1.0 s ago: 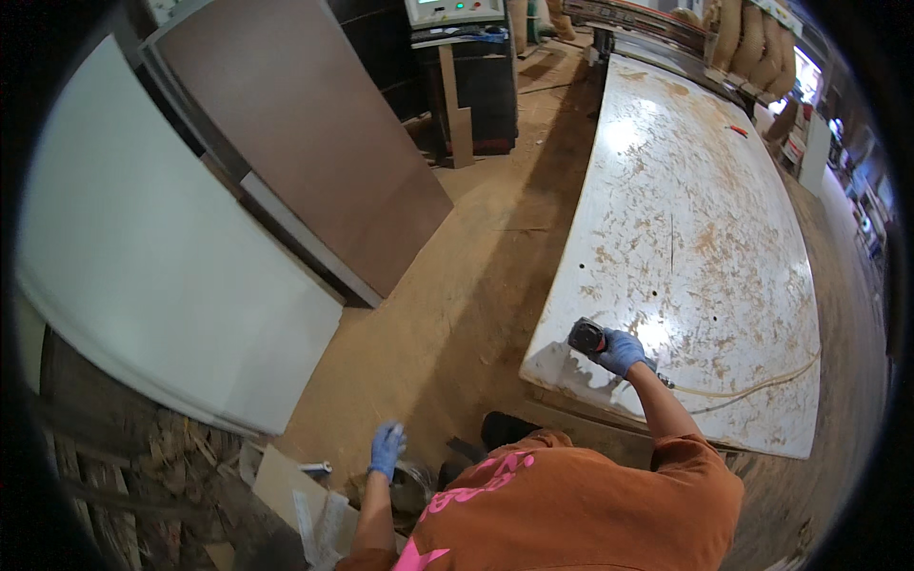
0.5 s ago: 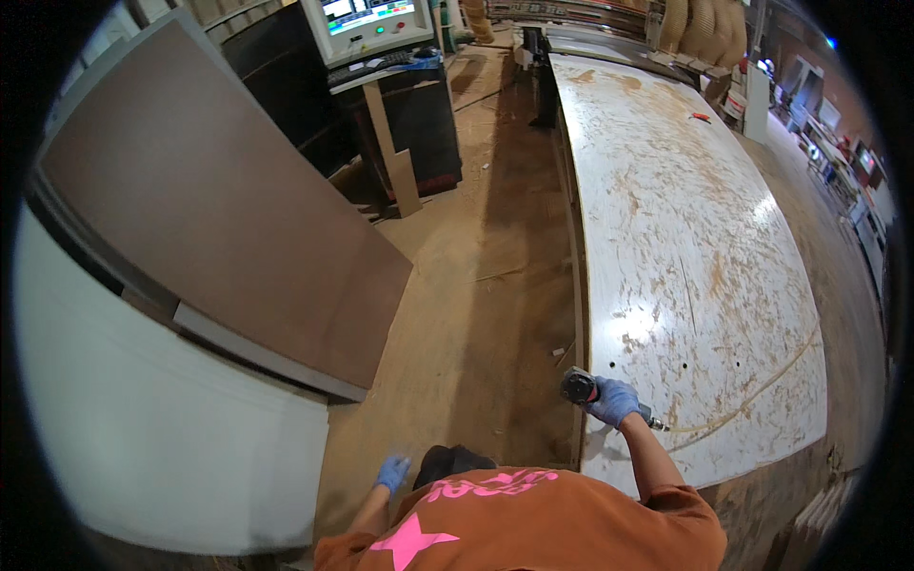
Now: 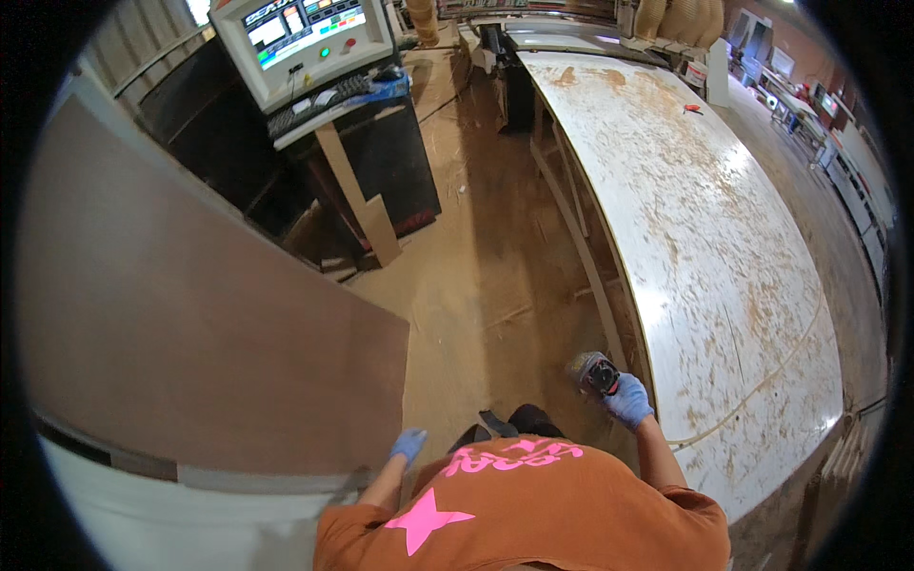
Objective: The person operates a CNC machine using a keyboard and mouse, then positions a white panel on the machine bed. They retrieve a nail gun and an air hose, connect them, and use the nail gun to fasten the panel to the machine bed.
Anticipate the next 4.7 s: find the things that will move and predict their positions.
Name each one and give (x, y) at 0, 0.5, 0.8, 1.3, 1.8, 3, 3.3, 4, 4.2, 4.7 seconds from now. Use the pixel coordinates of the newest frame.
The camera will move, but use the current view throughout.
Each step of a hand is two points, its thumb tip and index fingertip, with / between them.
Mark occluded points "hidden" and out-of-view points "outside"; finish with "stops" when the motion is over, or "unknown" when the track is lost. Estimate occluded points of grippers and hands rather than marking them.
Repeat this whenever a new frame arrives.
pneumatic nail gun: (598, 377) (564, 219) (542, 152) (544, 82) (549, 50) (533, 42) (533, 42) (532, 41) (530, 41) (538, 41)
thin yellowish air hose: (743, 404) (719, 236) (657, 144) (599, 69) (558, 55) (546, 39) (548, 40) (547, 38) (567, 15) (550, 44)
left hand: (425, 431)/(423, 432) (463, 279)/(457, 278) (456, 241)/(452, 248) (482, 125)/(480, 129) (509, 70)/(504, 75) (528, 58)/(519, 62) stops
right hand: (593, 391)/(602, 384) (562, 232)/(567, 226) (538, 156)/(543, 154) (540, 86)/(540, 86) (548, 52)/(550, 51) (531, 41)/(534, 44) (529, 41)/(534, 46) (527, 40)/(531, 44) (527, 40)/(530, 44) (534, 40)/(538, 44)

